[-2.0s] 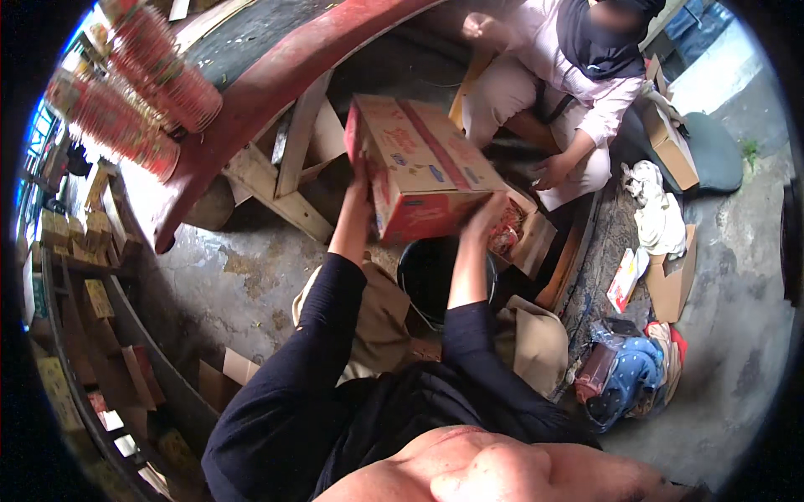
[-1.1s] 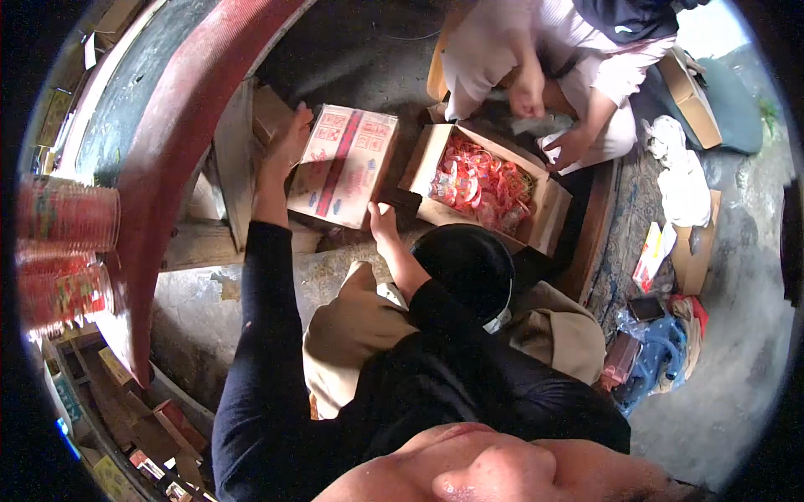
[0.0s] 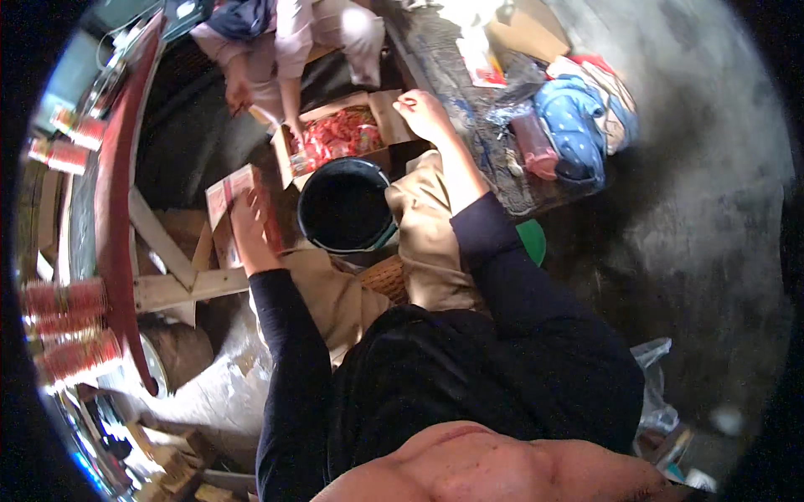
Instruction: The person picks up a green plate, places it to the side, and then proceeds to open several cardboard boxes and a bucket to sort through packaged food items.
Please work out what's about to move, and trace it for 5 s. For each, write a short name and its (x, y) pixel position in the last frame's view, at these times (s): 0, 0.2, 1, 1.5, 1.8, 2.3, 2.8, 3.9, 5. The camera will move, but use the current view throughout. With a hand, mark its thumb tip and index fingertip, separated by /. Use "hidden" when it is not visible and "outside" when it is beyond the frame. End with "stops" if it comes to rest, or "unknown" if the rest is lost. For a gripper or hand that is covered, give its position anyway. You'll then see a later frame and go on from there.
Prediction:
small knife with pale handle: hidden hidden (479, 104) (401, 98) (418, 97) (431, 94) (411, 96) (334, 137) (350, 122)
clear plastic cup with red print: hidden hidden hidden hidden hidden hidden (339, 141) (309, 158) (321, 153)
left hand: (241, 190)/(248, 187) (235, 184)/(242, 180) (266, 175)/(266, 181) (329, 158)/(325, 154) (373, 140)/(367, 142) (371, 145)/(355, 143) (343, 130)/(326, 126) (309, 171)/(288, 152) (331, 165)/(307, 144)
right hand: (396, 103)/(403, 100) (486, 126)/(489, 124) (480, 109)/(485, 113) (394, 101)/(394, 97) (418, 106)/(424, 103) (431, 102)/(438, 100) (412, 102)/(420, 104) (342, 136)/(340, 131) (350, 139)/(352, 127)

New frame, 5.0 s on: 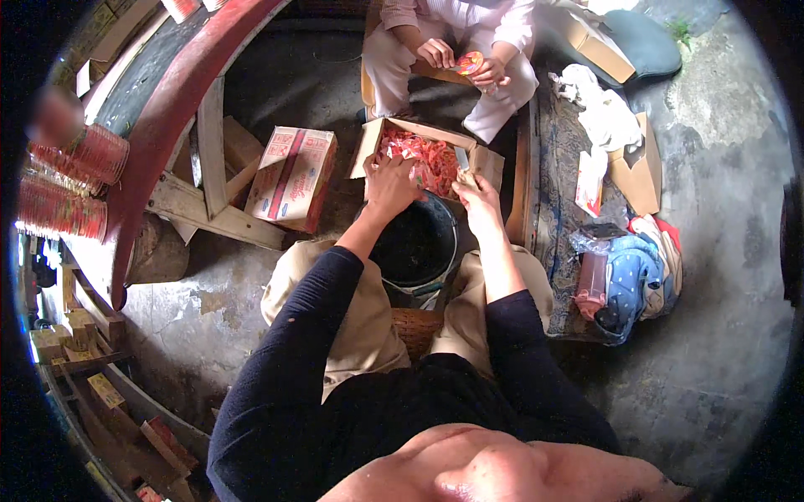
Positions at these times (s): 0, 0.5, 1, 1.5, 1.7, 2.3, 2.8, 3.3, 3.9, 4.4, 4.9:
small knife with pale handle: (464, 171) (453, 170) (465, 169) (472, 179) (491, 184) (495, 180) (490, 171) (469, 149) (463, 142) (457, 135) (447, 143)
clear plastic cup with red print: (412, 174) (421, 173) (431, 174) (449, 188) (449, 188) (449, 188) (449, 188) hidden hidden hidden hidden
clear plastic cup with red rim: hidden hidden hidden hidden hidden (378, 173) (389, 137) (412, 143) (408, 139) (400, 134) (396, 137)
left hand: (424, 197)/(415, 163) (430, 184)/(408, 163) (418, 154)/(406, 155) (374, 154)/(386, 168) (368, 162)/(371, 169) (369, 181)/(362, 166) (373, 149)/(368, 135) (400, 159)/(386, 150) (402, 156)/(393, 135) (392, 152)/(388, 130) (395, 154)/(386, 130)
right hand: (456, 186)/(461, 175) (445, 179)/(455, 172) (458, 173)/(469, 169) (466, 189)/(473, 188) (493, 194)/(498, 193) (498, 191)/(504, 189) (495, 178)/(499, 182) (476, 157)/(476, 152) (473, 149)/(472, 141) (464, 138)/(464, 132) (453, 150)/(453, 140)

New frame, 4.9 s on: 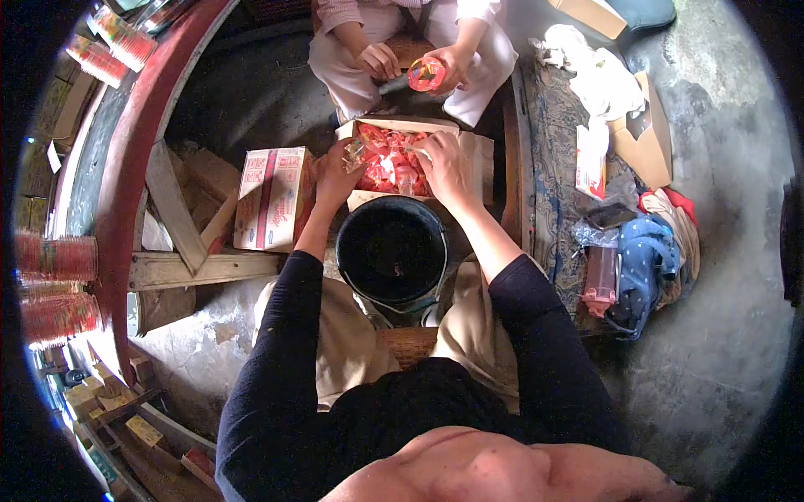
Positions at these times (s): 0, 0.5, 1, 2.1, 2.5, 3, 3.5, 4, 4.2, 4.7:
small knife with pale handle: (413, 149) (416, 148) (408, 154) (396, 164) (409, 158) (395, 161) (391, 161) (405, 160) (401, 162) (395, 162)
left hand: (364, 165)/(350, 141) (379, 170)/(364, 143) (372, 171)/(352, 145) (370, 184)/(370, 156) (370, 169)/(351, 145) (371, 175)/(366, 156) (367, 169)/(352, 150) (369, 170)/(358, 150) (366, 166)/(355, 151) (371, 170)/(367, 150)
right hand: (422, 155)/(420, 144) (423, 153)/(421, 144) (418, 158)/(417, 149) (407, 165)/(409, 158) (412, 164)/(415, 154) (407, 162)/(406, 154) stops

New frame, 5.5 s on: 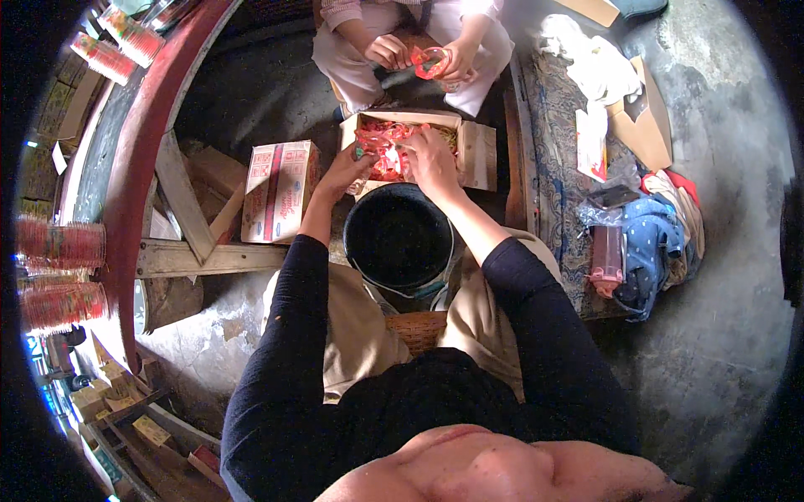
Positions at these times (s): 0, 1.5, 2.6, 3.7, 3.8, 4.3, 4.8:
left hand: (378, 154)/(377, 145) (376, 159)/(366, 144) (377, 152)/(359, 134) (381, 156)/(378, 147) (379, 157)/(376, 146) (379, 153)/(360, 135) (384, 158)/(376, 146)

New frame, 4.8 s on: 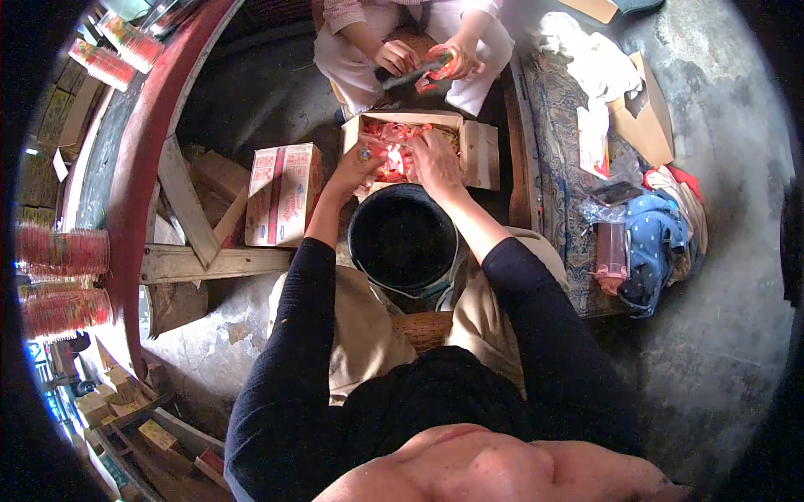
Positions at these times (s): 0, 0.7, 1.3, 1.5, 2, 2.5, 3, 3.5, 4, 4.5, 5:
small knife with pale handle: (403, 147) (414, 146) (414, 145) (425, 140) (404, 148) (421, 132) (412, 140) (417, 139) (411, 135) (399, 152) (409, 143)
clear plastic cup with red rim: (369, 149) (370, 141) (376, 147) (377, 142) (370, 146) (361, 155) (359, 173) (366, 175) (358, 175) (366, 172) (368, 157)
left hand: (387, 159)/(379, 147) (383, 151)/(362, 134) (393, 156)/(384, 145) (391, 153)/(380, 136) (386, 154)/(381, 143) (356, 139)/(371, 139) (337, 155)/(383, 132) (354, 162)/(385, 146) (352, 167)/(354, 143) (379, 175)/(353, 146) (378, 172)/(374, 161)
right hand: (418, 152)/(414, 145) (418, 153)/(420, 142) (423, 148)/(422, 140) (427, 145)/(430, 136) (418, 150)/(417, 145) (428, 142)/(433, 139) (417, 148)/(421, 146) (424, 147)/(430, 141) (419, 147)/(422, 144) (409, 162)/(414, 157) (419, 155)/(425, 149)

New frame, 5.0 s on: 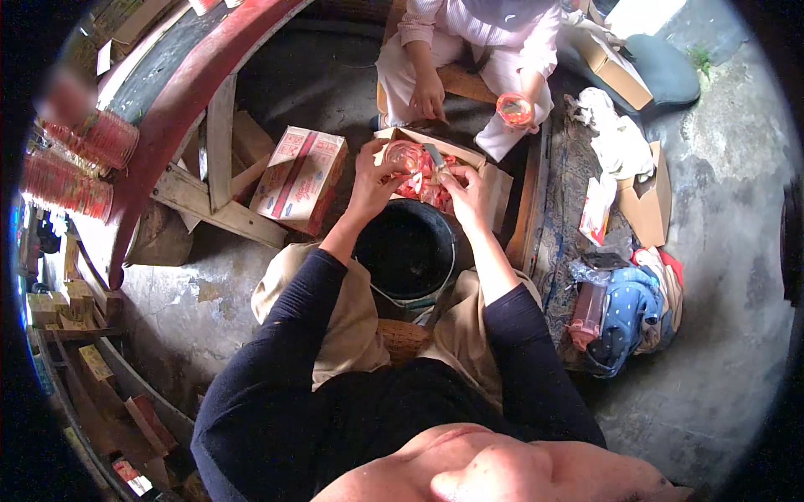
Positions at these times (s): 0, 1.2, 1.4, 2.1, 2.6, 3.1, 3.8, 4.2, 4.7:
small knife with pale handle: (438, 163) (430, 181) (425, 181) (427, 179) (428, 177) (436, 177) (442, 165) (442, 171) (440, 163)
clear plastic cup with red rim: (401, 163) (407, 181) (409, 187) (411, 182) (416, 185) (418, 182) (423, 180) (420, 179) (427, 181)
left hand: (405, 179)/(405, 168) (403, 176)/(399, 174) (405, 178)/(402, 174) (412, 173)/(409, 171) (417, 178)/(416, 175) (416, 172)/(412, 171) (417, 175)/(417, 171) (413, 171)/(414, 160) (418, 174)/(422, 165)
right hand: (444, 176)/(450, 173) (429, 183)/(435, 177) (428, 185)/(432, 178) (433, 183)/(437, 176) (434, 178)/(437, 171) (440, 183)/(446, 177) (442, 173)/(449, 173) (441, 178)/(449, 174) (442, 173)/(443, 167)

